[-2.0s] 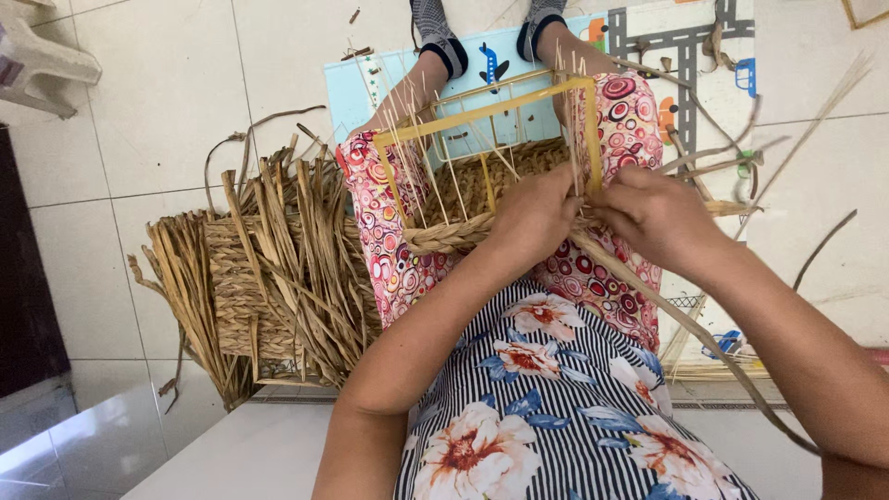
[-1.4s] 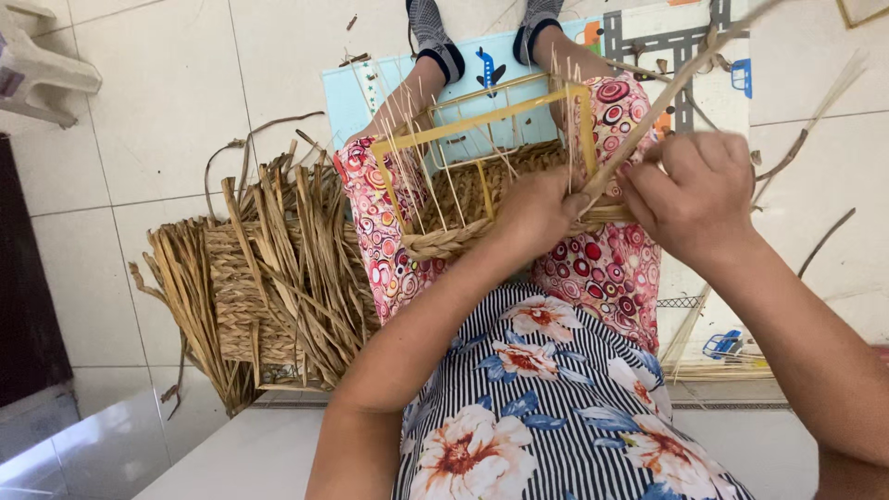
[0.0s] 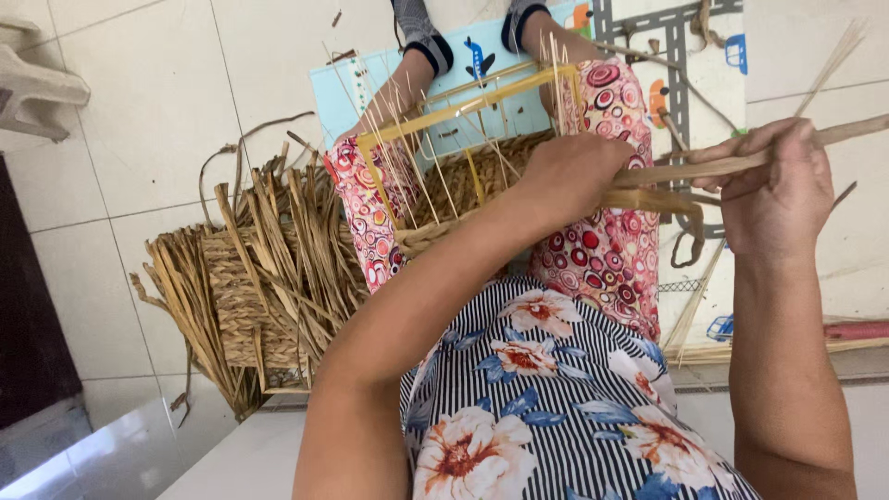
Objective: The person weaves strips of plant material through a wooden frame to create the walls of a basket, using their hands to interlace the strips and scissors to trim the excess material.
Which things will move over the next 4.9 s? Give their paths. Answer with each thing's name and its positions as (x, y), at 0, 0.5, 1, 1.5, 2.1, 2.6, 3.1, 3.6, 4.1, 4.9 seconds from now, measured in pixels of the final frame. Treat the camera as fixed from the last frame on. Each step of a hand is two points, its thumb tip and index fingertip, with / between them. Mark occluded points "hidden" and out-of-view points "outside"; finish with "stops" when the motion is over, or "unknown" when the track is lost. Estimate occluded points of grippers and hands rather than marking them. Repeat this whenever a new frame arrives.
partly woven basket with yellow frame: (475, 164) (475, 165) (478, 146) (555, 146) (524, 141) (532, 145) (525, 148) (519, 151) (529, 150) (527, 147)
dried plant strip: (715, 168) (650, 191) (603, 289) (547, 378) (541, 351) (526, 358) (501, 372) (490, 369) (575, 165) (585, 180)
dried plant strip: (660, 203) (685, 142) (586, 151) (629, 269) (587, 266) (557, 225) (591, 229) (441, 236) (494, 244) (530, 285)
left hand: (613, 177)/(616, 168) (622, 189)/(616, 179) (498, 213)/(489, 214) (427, 264)/(428, 259) (405, 237)/(415, 220) (406, 235)/(405, 231) (417, 232)/(412, 230) (422, 227)/(420, 214) (440, 224)/(438, 219) (442, 225)/(436, 220)
right hand: (806, 130)/(755, 163) (677, 158)/(697, 139) (625, 165)/(618, 165) (763, 104)/(723, 113) (596, 183)/(616, 162) (441, 222)/(434, 240) (438, 243)/(432, 211) (465, 262)/(453, 225) (485, 205)/(477, 186) (500, 226)/(499, 209)

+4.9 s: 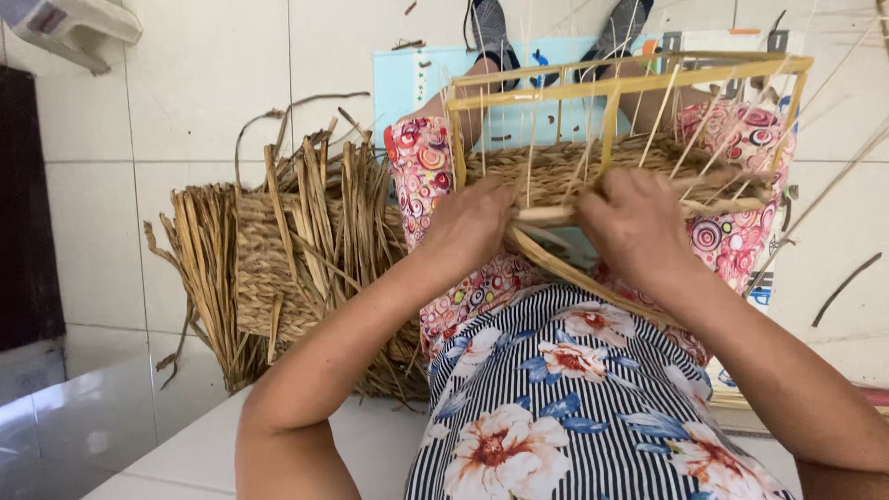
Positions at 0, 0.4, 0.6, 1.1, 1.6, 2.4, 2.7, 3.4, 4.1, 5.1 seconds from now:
dried plant strip: (674, 186) (600, 215) (652, 225) (602, 234) (552, 242) (565, 233) (540, 236) (553, 216) (641, 180) (702, 235)
dried plant strip: (590, 285) (613, 294) (527, 244) (661, 144) (662, 190) (596, 221) (563, 227) (720, 219) (563, 229) (625, 293)
left hand: (510, 213)/(502, 208) (515, 211)/(524, 201) (518, 215)/(519, 208) (524, 209)/(519, 200) (527, 222)/(521, 209) (510, 204)/(515, 189) (519, 221)/(519, 214) (544, 216)/(524, 212) (537, 208)/(534, 200) (542, 200)/(537, 201)
right hand: (578, 219)/(582, 202) (607, 231)/(622, 220) (547, 275)/(568, 251) (557, 235)/(559, 221) (543, 209)/(542, 190) (606, 241)/(607, 228) (556, 273)/(552, 252) (582, 214)/(584, 206) (580, 228)/(554, 238) (583, 221)/(595, 207)

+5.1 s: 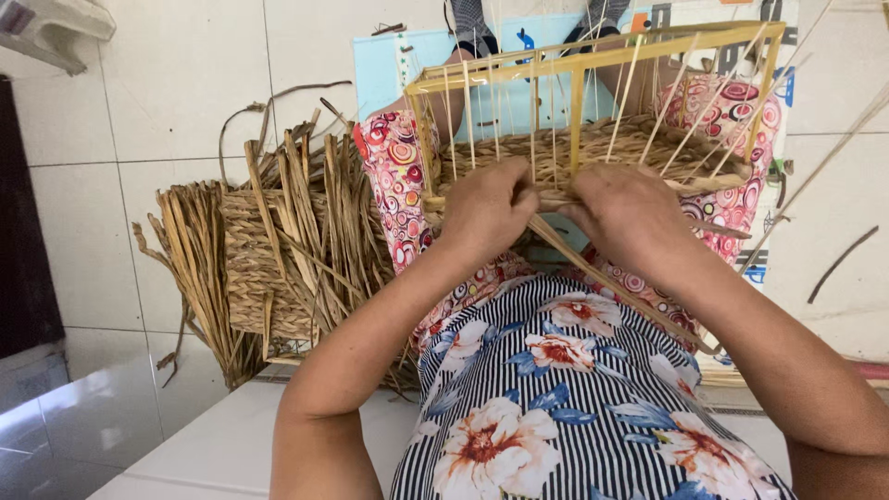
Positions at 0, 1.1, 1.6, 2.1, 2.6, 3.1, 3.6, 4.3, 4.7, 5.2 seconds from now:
dried plant strip: (688, 224) (711, 224) (639, 246) (587, 262) (565, 241) (599, 200) (634, 159) (567, 130) (662, 204) hidden
dried plant strip: (611, 285) (690, 178) (697, 206) (711, 194) (698, 219) (703, 215) (575, 204) (634, 236) (589, 234) (600, 259)
left hand: (525, 193)/(520, 194) (554, 190)/(550, 184) (541, 191)/(538, 183) (555, 192)/(545, 192) (551, 185)/(552, 175) (561, 196)/(551, 182) (561, 194)/(557, 192) (560, 189)/(558, 194) (563, 193)/(555, 166) (584, 193)/(595, 184)
right hand: (568, 212)/(580, 197) (581, 202)/(584, 200) (589, 185)/(561, 208) (593, 204)/(603, 186) (581, 223)/(582, 213) (597, 226)/(594, 207) (588, 216)/(592, 207) (575, 132)/(584, 137) (605, 221)/(608, 220) (610, 283)/(618, 255)

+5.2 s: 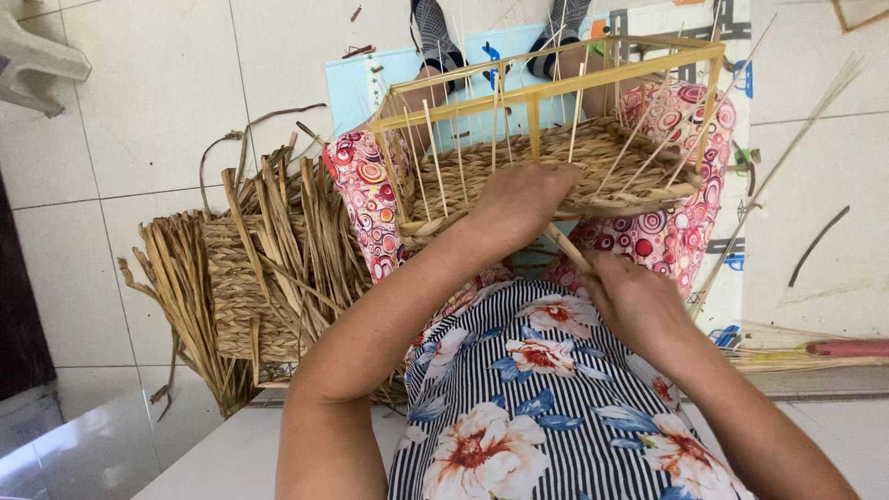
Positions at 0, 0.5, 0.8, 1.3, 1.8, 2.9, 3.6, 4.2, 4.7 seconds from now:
partly woven basket with yellow frame: (546, 143) (548, 143) (530, 146) (527, 140) (527, 138) (525, 136) (539, 144) (528, 148) (545, 145)
dried plant strip: (576, 257) (650, 151) (607, 179) (631, 168) (619, 214) (587, 206) (588, 212) (616, 284) (621, 271)
left hand: (555, 194)/(566, 184) (568, 186)/(564, 192) (535, 187)/(531, 196) (522, 189)/(522, 180) (519, 201)/(518, 189) (541, 181)/(550, 170) (569, 201)/(563, 196) (555, 209)/(560, 200) (284, 182)/(280, 176)
right hand: (588, 280)/(594, 252) (732, 155)/(765, 121) (677, 201)/(677, 187) (558, 207)/(544, 186) (539, 194)/(544, 198) (568, 265)/(545, 226) (597, 195)/(594, 163) (621, 220)/(626, 203) (664, 199)/(680, 199)

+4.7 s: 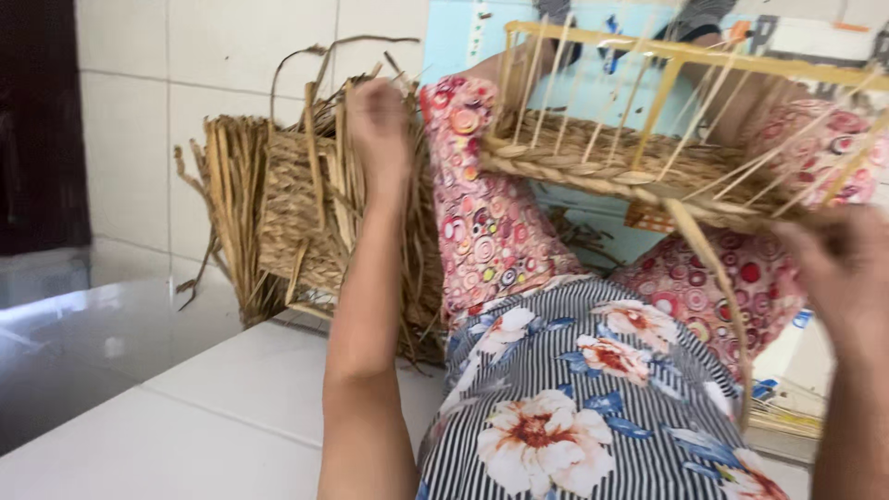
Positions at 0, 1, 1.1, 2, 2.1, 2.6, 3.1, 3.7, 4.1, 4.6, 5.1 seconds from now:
partly woven basket with yellow frame: (667, 139) (682, 130) (682, 130) (682, 130) (682, 130) (682, 130) (682, 130) (676, 123) (670, 125) (674, 121) (664, 124)
dried plant strip: (722, 285) (722, 285) (722, 285) (722, 285) (722, 285) (695, 216) (690, 215) (762, 357) (705, 312) (696, 225) (732, 371)
long dried plant strip: hidden (453, 128) (442, 111) (761, 220) (810, 252) outside outside outside (877, 317) (853, 305) (828, 307)
left hand: (393, 98)/(391, 92) (524, 255)/(515, 238) (523, 225)/(517, 207) (561, 154)/(562, 134) (600, 183)/(596, 157) (667, 246)/(669, 237) (682, 233)/(679, 232) (682, 188)/(695, 160) (663, 218)/(665, 209) (677, 177)/(681, 144) (674, 195)/(696, 191)
right hand: (782, 230)/(798, 235) (550, 293)/(547, 254) (579, 293)/(574, 277) (859, 316)/(883, 294) (864, 301)/outside (706, 277)/(717, 233) (702, 253)/(717, 236) (705, 232)/(714, 217) (676, 205)/(688, 185) (707, 215)/(722, 196) (657, 271)/(704, 256)

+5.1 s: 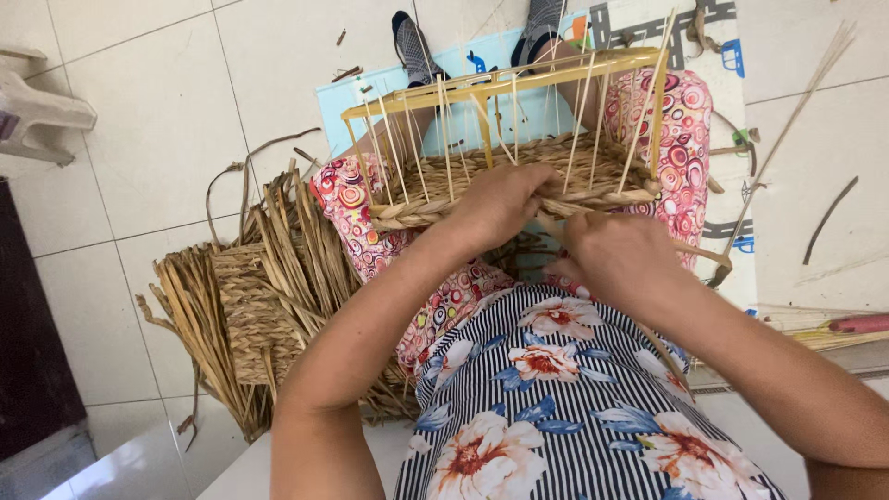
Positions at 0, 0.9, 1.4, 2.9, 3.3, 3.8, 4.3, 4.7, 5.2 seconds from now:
dried plant strip: (653, 340) (705, 154) (722, 185) (739, 245) (630, 277) (633, 288) (659, 301) (703, 248) (764, 175)
long dried plant strip: (702, 253) (580, 217) hidden (707, 113) (726, 118) (743, 186) (755, 201) (778, 208) (750, 232)
left hand: (540, 202)/(558, 192) (565, 193)/(558, 192) (567, 192)/(563, 187) (576, 197)/(565, 193) (578, 188)/(575, 192) (592, 198)/(589, 188) (619, 175)/(619, 151) (604, 191)/(600, 192) (596, 194)/(605, 184)
right hand: (556, 274)/(589, 245) (610, 182)/(611, 182) (588, 221)/(573, 224) (596, 219)/(601, 203) (615, 203)/(605, 206) (599, 201)/(606, 189) (622, 220)/(636, 214) (656, 177)/(655, 175) (628, 194)/(628, 190)

